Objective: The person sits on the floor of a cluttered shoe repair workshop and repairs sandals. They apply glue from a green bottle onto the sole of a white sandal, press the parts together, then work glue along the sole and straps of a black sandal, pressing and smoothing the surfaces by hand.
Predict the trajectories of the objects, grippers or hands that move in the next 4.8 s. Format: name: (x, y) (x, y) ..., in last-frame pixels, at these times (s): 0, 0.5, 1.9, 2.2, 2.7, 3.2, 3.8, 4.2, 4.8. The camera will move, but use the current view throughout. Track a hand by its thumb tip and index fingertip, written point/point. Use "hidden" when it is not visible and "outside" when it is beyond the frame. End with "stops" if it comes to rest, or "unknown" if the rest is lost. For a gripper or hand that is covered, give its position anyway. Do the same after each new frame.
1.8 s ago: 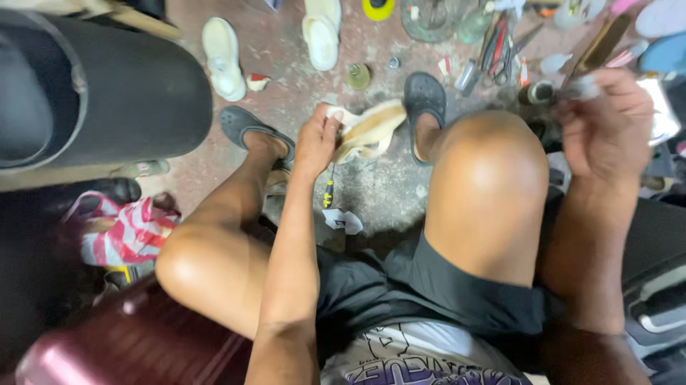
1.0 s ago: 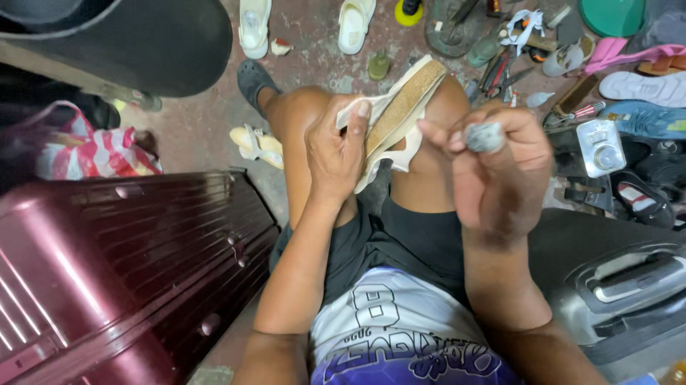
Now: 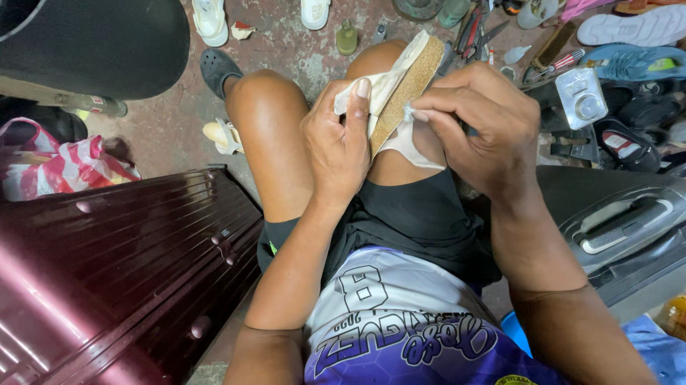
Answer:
white thong sandal with cork sole: (400, 98) (402, 93) (416, 100) (421, 101) (428, 112) (420, 110) (405, 122) (413, 127) (415, 126)
small whitish cloth wad: (414, 112) (399, 106) (441, 88) (428, 103) (438, 106) (442, 104) (402, 123) (431, 92) (423, 103)
left hand: (362, 86)/(365, 92) (369, 89)/(369, 90) (382, 88)/(384, 90) (390, 98)/(390, 97) (394, 104)/(394, 105) (383, 103)/(383, 101) (379, 88)/(389, 104) (389, 88)/(392, 106) (391, 87)/(395, 107)
right hand: (424, 107)/(423, 100) (406, 108)/(411, 101) (456, 85)/(456, 81) (442, 100)/(436, 95) (448, 110)/(451, 103) (456, 100)/(458, 100) (418, 117)/(423, 113) (433, 93)/(436, 94) (423, 108)/(430, 105)

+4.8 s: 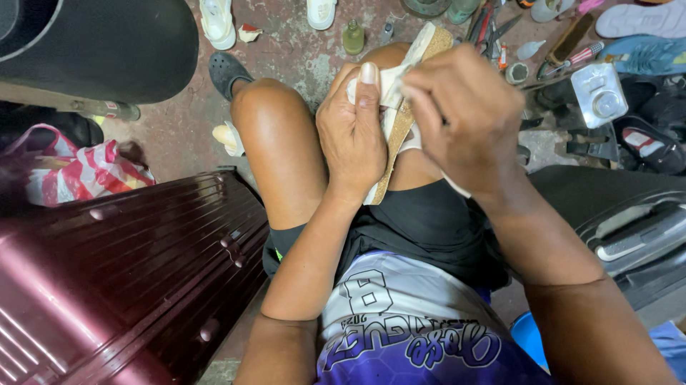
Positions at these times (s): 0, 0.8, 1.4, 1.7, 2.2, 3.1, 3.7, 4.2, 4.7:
white thong sandal with cork sole: (397, 112) (397, 109) (406, 109) (399, 112) (417, 110) (429, 109) (434, 111) (436, 111) (438, 106)
small whitish cloth wad: (400, 86) (394, 88) (419, 68) (396, 101) (476, 60) (453, 87) (440, 112) (425, 135) (424, 140)
left hand: (367, 71)/(377, 93) (365, 72)/(378, 96) (364, 74)/(383, 81) (366, 74)/(381, 80) (375, 84)/(385, 90) (397, 101)/(392, 106) (411, 101)/(405, 103) (412, 98)/(404, 105) (417, 100)/(408, 102)
right hand: (401, 91)/(407, 87) (404, 80)/(408, 77) (431, 72)/(440, 70) (408, 107)/(413, 102) (482, 63)/(488, 60) (462, 85)/(467, 86) (459, 121)/(454, 114) (441, 137)/(445, 133) (442, 144)/(445, 139)

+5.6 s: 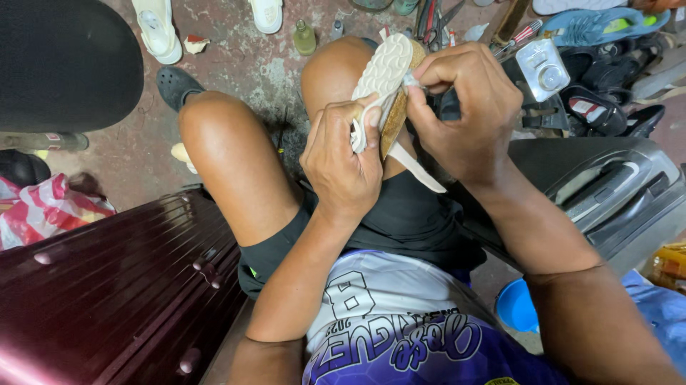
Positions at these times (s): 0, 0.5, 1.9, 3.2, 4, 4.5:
white thong sandal with cork sole: (388, 94) (381, 95) (394, 96) (386, 101) (324, 122) (114, 163)
small whitish cloth wad: (411, 80) (401, 87) (408, 109) (403, 94) (424, 71) (379, 46)
left hand: (376, 108)/(366, 106) (372, 111)/(363, 108) (381, 112)/(371, 110) (369, 109)/(363, 107) (272, 104)/(284, 108) (7, 199)/(22, 179)
right hand: (409, 85)/(428, 86) (408, 88)/(420, 99) (411, 109)/(419, 114) (408, 95)/(411, 102) (434, 69)/(468, 52) (376, 73)/(397, 56)

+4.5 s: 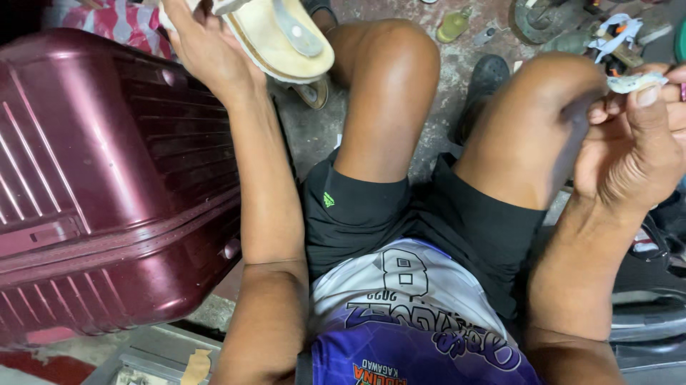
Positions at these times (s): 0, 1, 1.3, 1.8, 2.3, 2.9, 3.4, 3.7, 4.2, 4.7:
white thong sandal with cork sole: (273, 30) outside outside outside outside outside hidden hidden hidden hidden
white thong sandal with cork sole: (308, 91) (308, 91) (308, 91) (308, 91) (308, 91) (308, 91) (308, 91) (308, 91) (308, 91) (279, 74)
small whitish cloth wad: (635, 82) (515, 80) (513, 85) (492, 88) (517, 101) (611, 138) (577, 105) (577, 116) (610, 104) (575, 83)
left hand: (173, 0)/outside outside outside outside outside outside outside outside (285, 116)/(290, 126) (290, 82)/(269, 80)
right hand: (612, 104)/(637, 100) (529, 82)/(552, 67) (524, 88)/(546, 68) (501, 96)/(516, 77) (526, 108)/(542, 91) (627, 148)/(640, 135) (587, 116)/(608, 101) (588, 123)/(614, 108) (623, 112)/(636, 112) (588, 91)/(605, 98)

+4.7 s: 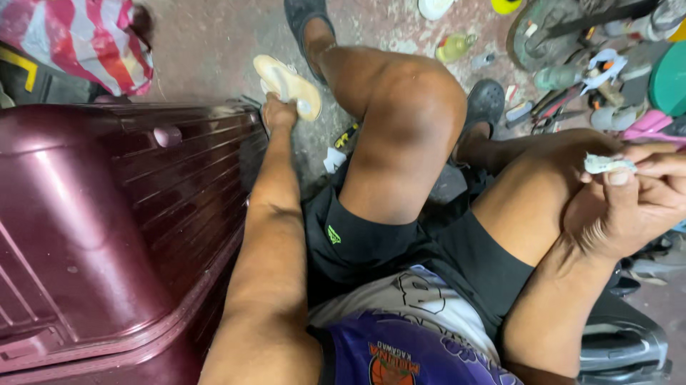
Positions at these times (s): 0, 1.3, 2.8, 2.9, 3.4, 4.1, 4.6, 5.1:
white thong sandal with cork sole: (287, 87) (558, 191) (552, 184) (550, 187) (555, 189) (555, 181) (557, 195) (556, 183)
small whitish cloth wad: (606, 164) (620, 143) (527, 203) (567, 204) (553, 204) (530, 222) (583, 200) (527, 216)
left hand: (297, 94)/(274, 89) (522, 216)/(514, 216) (518, 167)/(532, 152) (524, 167)/(537, 154) (519, 176)/(546, 160) (522, 157)/(541, 143) (529, 168)/(541, 160) (520, 160)/(548, 143)
right hand: (619, 176)/(630, 181) (634, 148)/(670, 141) (542, 200)/(559, 197) (574, 201)/(596, 200) (565, 202)/(570, 198) (549, 221)/(552, 222) (590, 204)/(599, 204) (537, 212)/(548, 212)

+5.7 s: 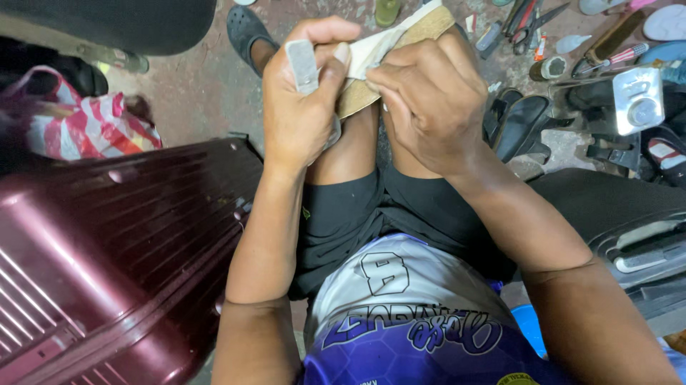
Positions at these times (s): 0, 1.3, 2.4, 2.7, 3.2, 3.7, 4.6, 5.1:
white thong sandal with cork sole: (381, 62) (371, 68) (377, 64) (378, 69) (371, 64) (379, 59) (331, 63) (393, 69)
small whitish cloth wad: (371, 73) (389, 42) (417, 33) (425, 31) (391, 31) (354, 76) (461, 64) hidden
left hand: (345, 59)/(353, 37) (345, 46)/(347, 25) (341, 43)/(344, 26) (331, 45)/(331, 25) (329, 45)/(329, 21) (336, 42)/(337, 18) (258, 28)/(256, 6) (347, 76)/(342, 48)
right hand: (392, 74)/(390, 66) (402, 43)/(396, 40) (382, 73)/(376, 66) (432, 45)/(433, 47) (396, 53)/(390, 48) (372, 78)/(368, 74) (472, 70)/(481, 64) (386, 95)/(388, 85)

